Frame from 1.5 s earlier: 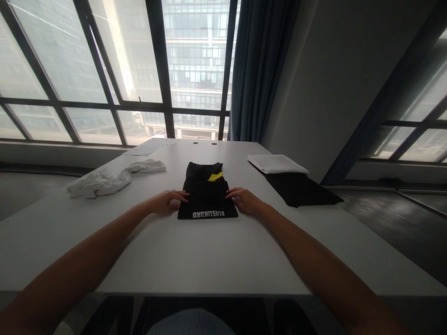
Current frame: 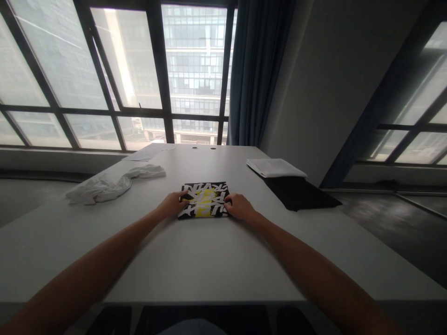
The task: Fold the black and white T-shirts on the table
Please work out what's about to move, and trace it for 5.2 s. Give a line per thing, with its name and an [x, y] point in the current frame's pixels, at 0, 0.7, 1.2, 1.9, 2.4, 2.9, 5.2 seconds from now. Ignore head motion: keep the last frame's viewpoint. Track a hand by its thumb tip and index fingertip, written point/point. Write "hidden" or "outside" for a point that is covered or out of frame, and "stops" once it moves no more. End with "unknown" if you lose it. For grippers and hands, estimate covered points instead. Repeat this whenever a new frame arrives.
black T-shirt with yellow and white print: [205, 200] [205, 199] [206, 200] [208, 200] [244, 178] hidden [304, 191]
white T-shirt: [113, 186] [113, 186] [113, 186] [113, 186] [113, 186] [113, 186] [223, 207]
left hand: [189, 201]/[188, 192] [206, 211]/[208, 201] [207, 211]/[207, 201] [192, 201]/[189, 195] [190, 205]/[187, 199] [191, 206]/[187, 199] unknown
right hand: [226, 204]/[224, 201] [211, 200]/[210, 195] [209, 191]/[213, 186] [218, 187]/[221, 187] [255, 155]/[257, 151] unknown

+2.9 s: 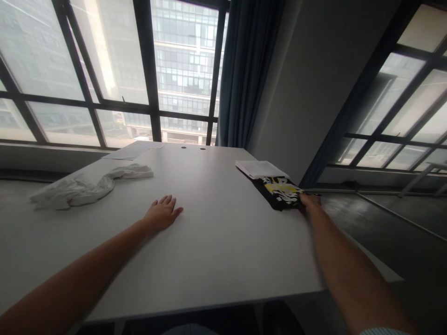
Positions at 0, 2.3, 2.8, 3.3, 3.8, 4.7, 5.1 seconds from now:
white T-shirt: [91, 186] [213, 208] [199, 199] [188, 200] [179, 198] [184, 190] [196, 195]

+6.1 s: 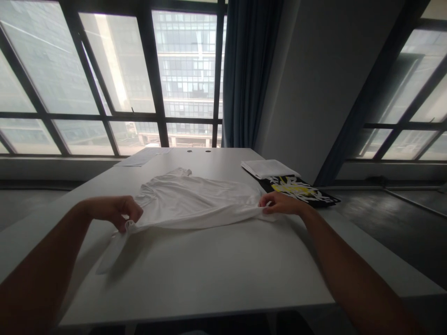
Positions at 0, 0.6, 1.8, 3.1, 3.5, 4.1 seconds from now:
white T-shirt: [198, 203] [199, 207] [206, 217] [203, 200] [204, 196] [196, 192]
left hand: [128, 235]/[126, 226] [115, 226]/[114, 224] [159, 203]/[159, 198] unknown
right hand: [262, 213]/[262, 210] [264, 217]/[262, 213] [251, 202]/[250, 196] [235, 186]/[238, 178] [238, 185]/[242, 178] [251, 201]/[251, 195]

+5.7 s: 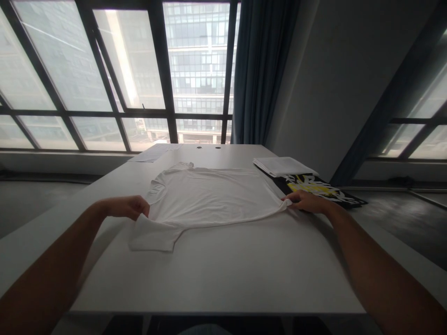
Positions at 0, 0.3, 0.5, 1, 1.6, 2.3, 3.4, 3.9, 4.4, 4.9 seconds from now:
right hand: [285, 206]/[284, 205] [276, 191]/[277, 192] [273, 197]/[275, 188] [275, 186]/[274, 186] [269, 196]/[270, 195] [272, 189]/[274, 186] [279, 196]/[276, 192] [283, 199]/[278, 192] [275, 194]/[273, 188] [253, 203]/[251, 196]

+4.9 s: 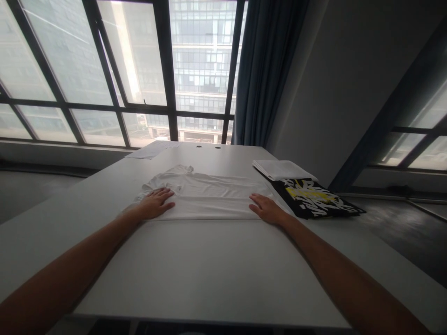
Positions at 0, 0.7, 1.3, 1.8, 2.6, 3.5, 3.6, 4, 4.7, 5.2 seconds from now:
white T-shirt: [209, 197] [208, 196] [210, 198] [209, 199] [208, 197] [211, 214] [211, 214] [218, 217] [213, 218] [213, 218]
left hand: [173, 202]/[172, 192] [172, 200]/[171, 191] [163, 201]/[162, 191] [178, 203]/[181, 195] [162, 196]/[161, 188] [168, 186]/[161, 187] [169, 184]/[163, 185] [186, 177]/[181, 174] [147, 202]/[151, 190] [152, 212]/[148, 214]
right hand: [250, 205]/[248, 198] [251, 204]/[250, 197] [254, 208]/[257, 200] [246, 205]/[246, 199] [256, 203]/[257, 196] [265, 199]/[266, 194] [264, 199]/[266, 194] [268, 196]/[267, 190] [277, 204]/[270, 195] [274, 204]/[266, 197]

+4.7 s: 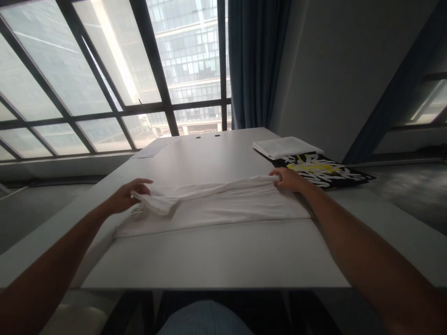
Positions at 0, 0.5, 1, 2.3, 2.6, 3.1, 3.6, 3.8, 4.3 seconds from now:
white T-shirt: [213, 204] [213, 204] [214, 203] [218, 202] [219, 201] [213, 188] stops
left hand: [147, 196]/[151, 185] [152, 204]/[152, 207] unknown
right hand: [277, 183]/[270, 175] [275, 183]/[266, 177] [267, 182]/[267, 179] [292, 183]/[288, 184] [278, 179]/[277, 173] [270, 169]/[269, 166] [271, 185]/[276, 182] [276, 187]/[280, 186] [284, 182]/[285, 183]

